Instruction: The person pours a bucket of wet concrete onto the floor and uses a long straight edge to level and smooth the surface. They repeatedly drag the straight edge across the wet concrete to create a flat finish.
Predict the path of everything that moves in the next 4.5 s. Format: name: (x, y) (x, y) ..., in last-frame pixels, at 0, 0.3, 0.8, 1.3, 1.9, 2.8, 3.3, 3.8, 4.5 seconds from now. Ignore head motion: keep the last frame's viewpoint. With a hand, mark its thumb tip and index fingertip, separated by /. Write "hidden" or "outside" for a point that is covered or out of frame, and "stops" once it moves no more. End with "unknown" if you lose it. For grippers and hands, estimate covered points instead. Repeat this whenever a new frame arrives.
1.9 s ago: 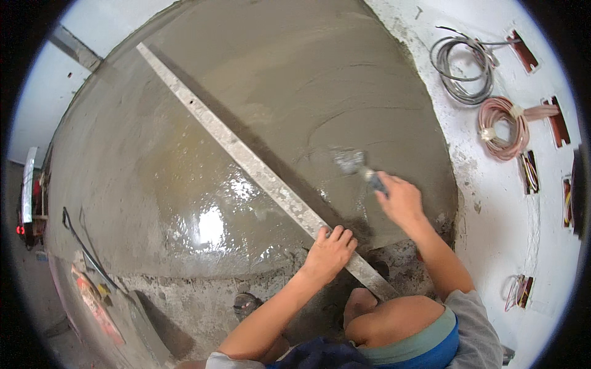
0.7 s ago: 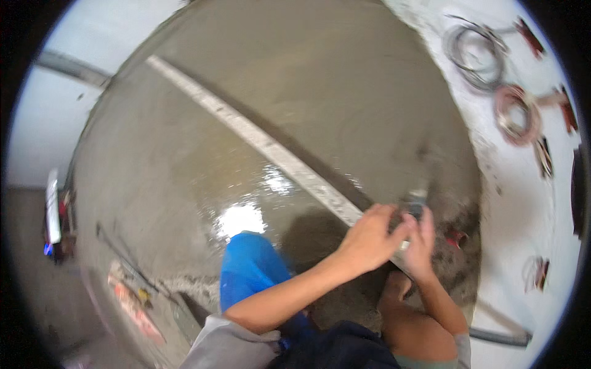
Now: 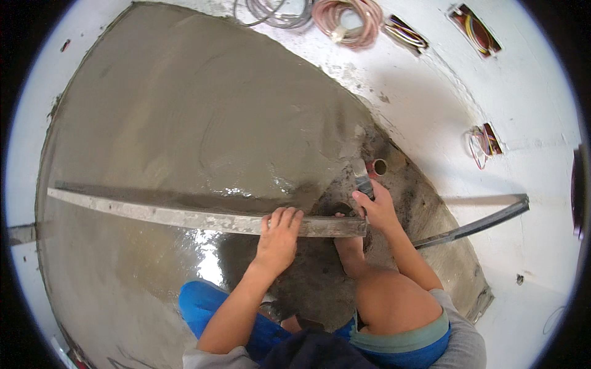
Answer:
long aluminum straight edge: (217, 221) (223, 222) (219, 224) (235, 226) (216, 222) (190, 214) (229, 225) (225, 222) (224, 223)
hand trowel with dark handle: (360, 173) (381, 179) (339, 186) (318, 213) (328, 179) (400, 239) (397, 222) (407, 214) (401, 186)
left hand: (292, 242)/(299, 211) (284, 242)/(292, 216) (281, 240)/(289, 223) (287, 249)/(292, 233) (291, 246)/(293, 236) (285, 236)/(290, 224) (275, 246)/(282, 227) (270, 244)/(277, 225) (272, 245)/(279, 222)
right hand: (354, 193)/(357, 194) (379, 200)/(383, 199) (351, 201)/(355, 185) (338, 224)/(338, 209) (338, 192)/(341, 180) (404, 237)/(401, 244) (393, 233)/(392, 239) (399, 228)/(405, 229) (394, 206)/(401, 204)

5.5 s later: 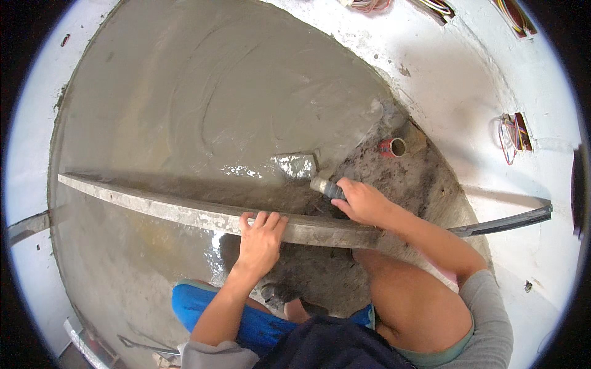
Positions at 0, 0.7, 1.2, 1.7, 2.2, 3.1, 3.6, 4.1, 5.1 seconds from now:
hand trowel with dark handle: (314, 180) (373, 99) (381, 116) (329, 174) (372, 124) (335, 158) (355, 111) (284, 181) (309, 173)
right hand: (336, 202)/(345, 188) (381, 114)/(392, 110) (390, 131)/(393, 142) (347, 194)/(355, 188) (383, 148)/(389, 137) (346, 170)/(349, 179) (364, 121)/(364, 133) (306, 196)/(314, 192) (333, 191)/(338, 177)

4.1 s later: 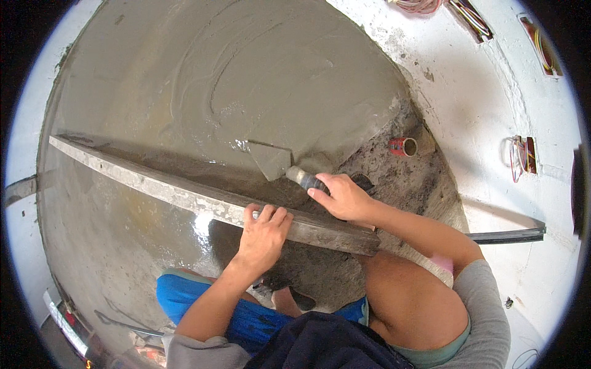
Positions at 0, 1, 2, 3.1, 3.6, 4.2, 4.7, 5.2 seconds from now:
hand trowel with dark handle: (291, 172) (318, 166) (333, 143) (358, 98) (388, 81) (255, 115) (249, 136) (366, 81)
right hand: (313, 190)/(320, 186) (342, 188)/(348, 173) (351, 168)/(356, 152) (370, 108)/(369, 115) (390, 81)/(388, 92) (264, 124)/(271, 135) (263, 153)/(273, 144) (370, 92)/(373, 95)

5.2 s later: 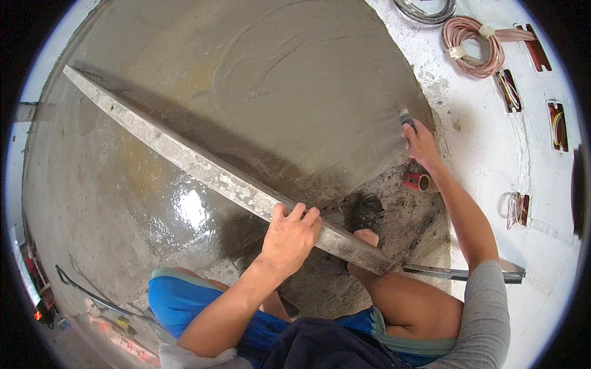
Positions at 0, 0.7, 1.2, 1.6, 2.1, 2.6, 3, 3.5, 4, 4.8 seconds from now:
long aluminum straight edge: (231, 184) (232, 183) (231, 183) (231, 180) (226, 178) (223, 170) (226, 166) stops
hand trowel with dark handle: (404, 113) (315, 146) (418, 131) (404, 87) (265, 105) (379, 45) (319, 52) (214, 116) (358, 16) (249, 29)
left hand: (307, 235)/(315, 220) (304, 235)/(315, 220) (303, 235)/(314, 217) (303, 227)/(316, 209) (305, 222)/(315, 208) (310, 213)/(317, 199) (320, 210)/(329, 189) (324, 212)/(331, 192) (328, 216)/(332, 193) (331, 216)/(335, 192)
right hand: (406, 125)/(405, 128) (332, 166)/(334, 164) (419, 141)/(414, 146) (409, 93)/(401, 96) (276, 116)/(279, 126) (381, 49)/(376, 55) (327, 56)/(323, 66) (233, 111)/(240, 120) (361, 13)/(359, 19) (251, 29)/(255, 37)

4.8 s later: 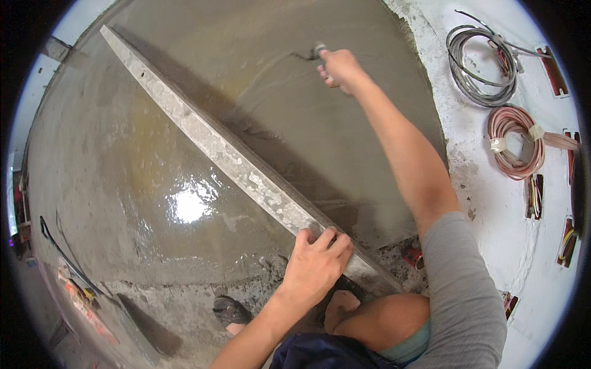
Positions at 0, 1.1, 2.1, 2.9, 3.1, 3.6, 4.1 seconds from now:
hand trowel with dark handle: (319, 52) (381, 78) (352, 68) (339, 87) (278, 98) (418, 75) (301, 72)
right hand: (321, 52)/(321, 61) (391, 79)/(387, 84) (354, 74)/(361, 86) (347, 90)/(342, 97) (298, 102)/(296, 112) (423, 74)/(419, 78) (305, 75)/(306, 90)

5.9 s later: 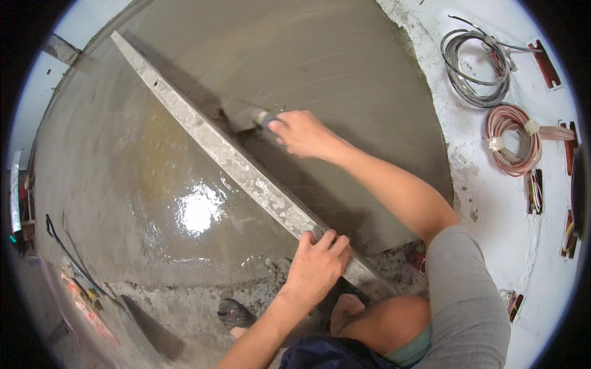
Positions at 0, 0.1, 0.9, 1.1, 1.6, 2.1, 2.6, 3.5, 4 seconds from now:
long aluminum straight edge: (254, 183) (256, 184) (255, 179) (253, 179) (253, 179) (255, 178) (255, 180) (266, 191) (262, 186)
hand trowel with dark handle: (259, 116) (275, 114) (361, 102) (303, 113) (274, 145) (345, 135) (318, 168) (337, 206) (416, 196)
left hand: (335, 265)/(346, 248) (334, 266)/(345, 249) (331, 263)/(344, 246) (331, 262)/(342, 248) (334, 262)/(342, 249) (333, 261)/(342, 248) (331, 259)/(341, 246) (324, 258)/(341, 246) (324, 255)/(338, 243)
right hand: (268, 122)/(278, 131) (289, 120)/(295, 127) (368, 109)/(364, 114) (311, 118)/(313, 129) (295, 155)/(302, 151) (353, 144)/(350, 154) (339, 184)/(340, 169) (357, 222)/(354, 214) (424, 216)/(426, 206)

